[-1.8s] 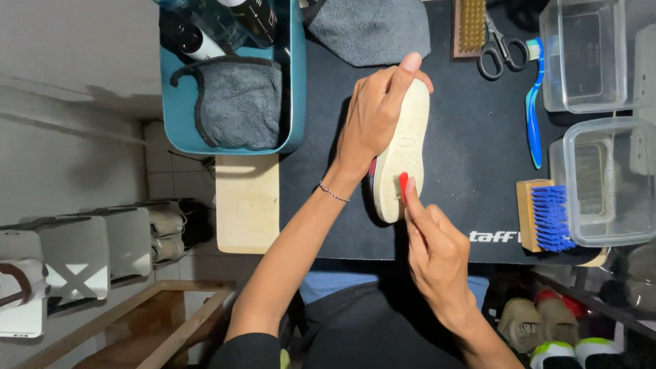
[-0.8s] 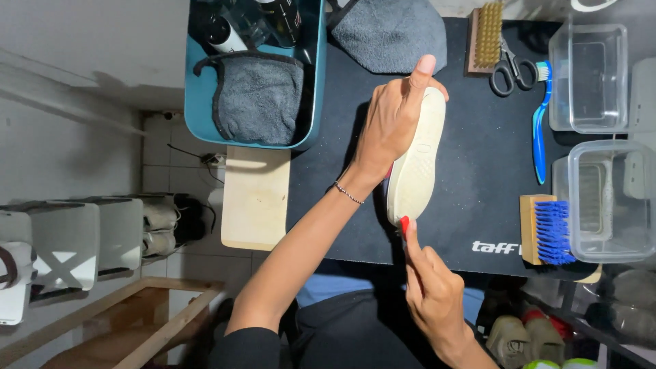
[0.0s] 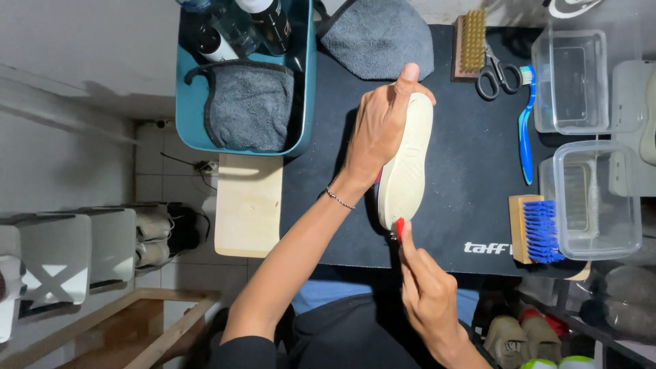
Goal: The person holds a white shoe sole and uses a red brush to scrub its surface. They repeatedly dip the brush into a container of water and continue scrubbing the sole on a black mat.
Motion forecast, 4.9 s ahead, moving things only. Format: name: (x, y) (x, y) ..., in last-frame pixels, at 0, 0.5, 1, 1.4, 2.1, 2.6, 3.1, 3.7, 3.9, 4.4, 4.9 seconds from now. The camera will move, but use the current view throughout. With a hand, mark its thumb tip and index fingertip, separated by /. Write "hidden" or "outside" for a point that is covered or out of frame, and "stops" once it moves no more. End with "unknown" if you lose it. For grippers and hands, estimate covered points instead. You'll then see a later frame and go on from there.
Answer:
white sneaker with cream sole: (407, 162) (407, 161) (388, 160) (386, 155) (404, 153) (406, 152) (408, 151) (417, 151) stops
red wire brush: (399, 229) (405, 221) (459, 186) (448, 189) (505, 202) (602, 178) (601, 181) (419, 212) (419, 185) (419, 196) (417, 214)
left hand: (410, 70)/(436, 117) (408, 73)/(435, 113) (357, 74)/(423, 101) (348, 71)/(411, 100) (373, 67)/(423, 96) (371, 66)/(421, 96) (398, 67)/(421, 98) (419, 58)/(434, 106) stops
right hand: (409, 258)/(405, 226) (415, 246)/(412, 216) (462, 201)/(467, 174) (450, 205)/(444, 194) (510, 226)/(504, 211) (607, 210)/(602, 189) (599, 201)/(601, 186) (427, 240)/(427, 212) (426, 209)/(425, 184) (423, 221)/(423, 193) (422, 238)/(423, 210)

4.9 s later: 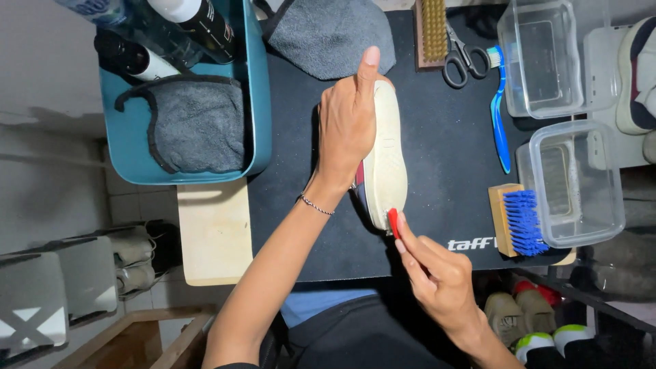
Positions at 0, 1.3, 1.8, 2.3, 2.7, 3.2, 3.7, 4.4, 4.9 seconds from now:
white sneaker with cream sole: (384, 157) (359, 170) (345, 173) (342, 184) (344, 182) (345, 177) (355, 170) (358, 165) (353, 149)
red wire brush: (394, 222) (438, 173) (432, 173) (430, 172) (431, 173) (427, 174) (435, 171) (440, 169) (454, 187)
left hand: (370, 55)/(399, 105) (307, 73)/(381, 103) (286, 75)/(366, 106) (301, 75)/(378, 123) (292, 95)/(376, 118) (271, 87)/(363, 109) (266, 112)/(354, 105) (263, 108)/(349, 100) (252, 91)/(333, 85)
right hand: (402, 247)/(399, 219) (437, 185)/(435, 154) (429, 187)/(429, 156) (425, 186)/(425, 159) (427, 186)/(426, 159) (422, 187)/(422, 159) (431, 183)/(427, 158) (437, 183)/(434, 155) (458, 205)/(453, 167)

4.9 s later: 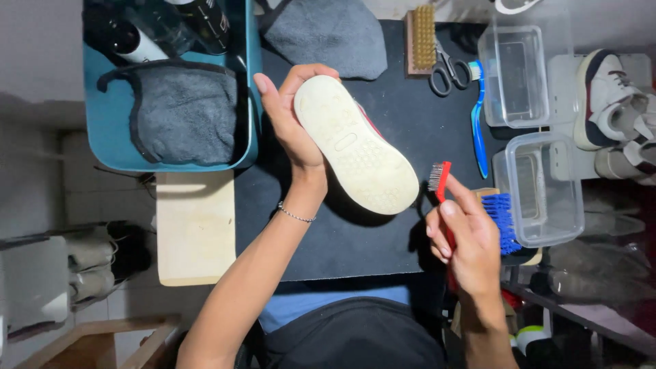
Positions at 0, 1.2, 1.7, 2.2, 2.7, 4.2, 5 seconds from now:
white sneaker with cream sole: (354, 145) (361, 149) (380, 152) (380, 150) (378, 151) stops
red wire brush: (442, 188) (440, 204) (402, 185) (403, 176) (394, 195) (385, 186) (414, 188)
left hand: (257, 80)/(337, 81) (303, 52)/(360, 89) (384, 56)/(362, 107) (382, 51)/(383, 100) (381, 51)/(351, 99) (391, 52)/(355, 107) (363, 81)/(377, 40)
right hand: (446, 205)/(440, 170) (446, 228)/(449, 193) (404, 206)/(409, 177) (406, 199)/(410, 167) (400, 220)/(401, 185) (388, 209)/(388, 177) (412, 206)/(414, 194)

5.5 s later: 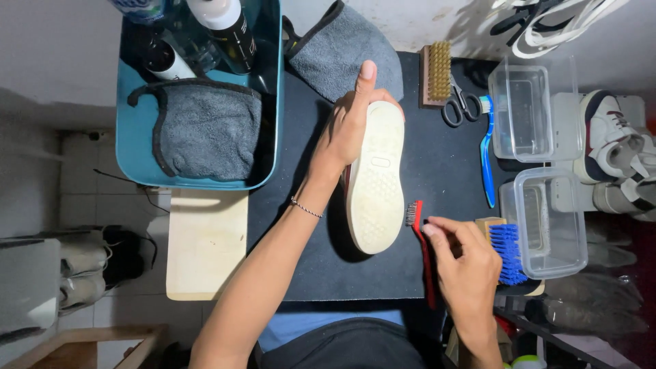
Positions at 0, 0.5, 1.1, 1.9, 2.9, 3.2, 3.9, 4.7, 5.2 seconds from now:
white sneaker with cream sole: (376, 177) (374, 177) (375, 184) (390, 192) (359, 176) (360, 177) (376, 177) (457, 246) (422, 258)
red wire brush: (423, 246) (424, 251) (424, 251) (424, 251) (424, 251) (423, 242) (424, 226) (540, 199) (475, 179)
left hand: (367, 67)/(400, 129) (370, 69)/(398, 132) (379, 82)/(380, 145) (397, 115)/(394, 83) (346, 75)/(396, 121) (347, 74)/(395, 121) (352, 80)/(401, 120) (406, 267)/(386, 228) (337, 305)/(335, 264)
right hand: (430, 228)/(430, 222) (443, 197)/(444, 199) (468, 186)/(464, 191) (310, 91)/(319, 107) (441, 219)/(441, 214) (419, 247)/(425, 233) (414, 236)/(415, 237) (566, 229)/(494, 214) (502, 191)/(434, 207)

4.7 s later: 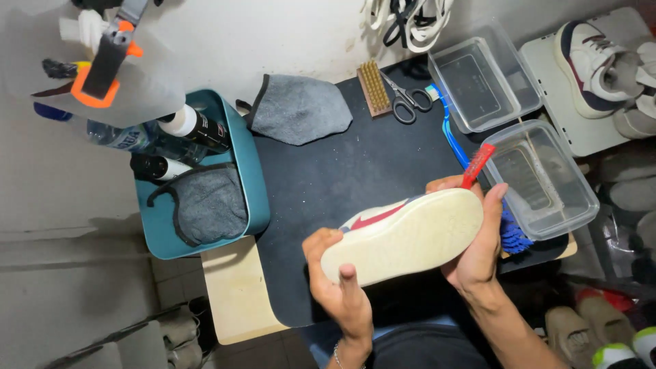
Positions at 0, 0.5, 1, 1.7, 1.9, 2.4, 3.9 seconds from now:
white sneaker with cream sole: (405, 236) (386, 255) (389, 255) (359, 254) (351, 249) (347, 249) (362, 261)
red wire brush: (475, 168) (413, 171) (414, 171) (414, 196) (433, 209) (551, 177) (371, 222)
left hand: (345, 267)/(344, 238) (323, 314)/(327, 280) (342, 269)/(318, 235) (368, 276)/(335, 225) (362, 265)/(333, 222) (357, 269)/(327, 225) (363, 254)/(346, 213)
right hand: (505, 188)/(443, 195) (437, 173)/(389, 206) (434, 172)/(389, 203) (423, 200)/(390, 204) (439, 217)/(417, 217) (559, 194)/(550, 169) (386, 248)/(373, 213)

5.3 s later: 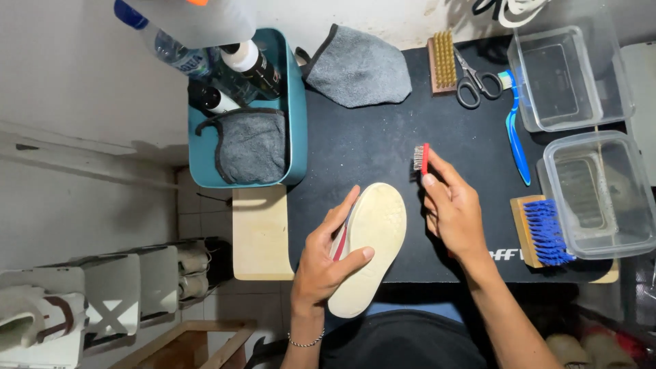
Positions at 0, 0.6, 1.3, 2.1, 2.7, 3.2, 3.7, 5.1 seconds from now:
white sneaker with cream sole: (369, 244) (376, 273) (383, 269) (354, 230) (352, 229) (349, 230) (349, 231) (342, 231)
red wire brush: (423, 164) (415, 168) (412, 169) (396, 183) (380, 211) (379, 241) (379, 217) (383, 180)
left hand: (372, 250)/(356, 190) (368, 288)/(359, 215) (375, 287)/(372, 215) (358, 220)/(347, 172) (355, 217)/(350, 169) (351, 217)/(350, 170) (348, 219)/(348, 170) (343, 226)/(341, 175)
right hand: (426, 177)/(424, 148) (417, 184)/(413, 157) (413, 185)/(412, 159) (403, 201)/(399, 177) (389, 233)/(381, 201) (387, 267)/(380, 232) (386, 240)/(383, 205) (393, 195)/(385, 164)

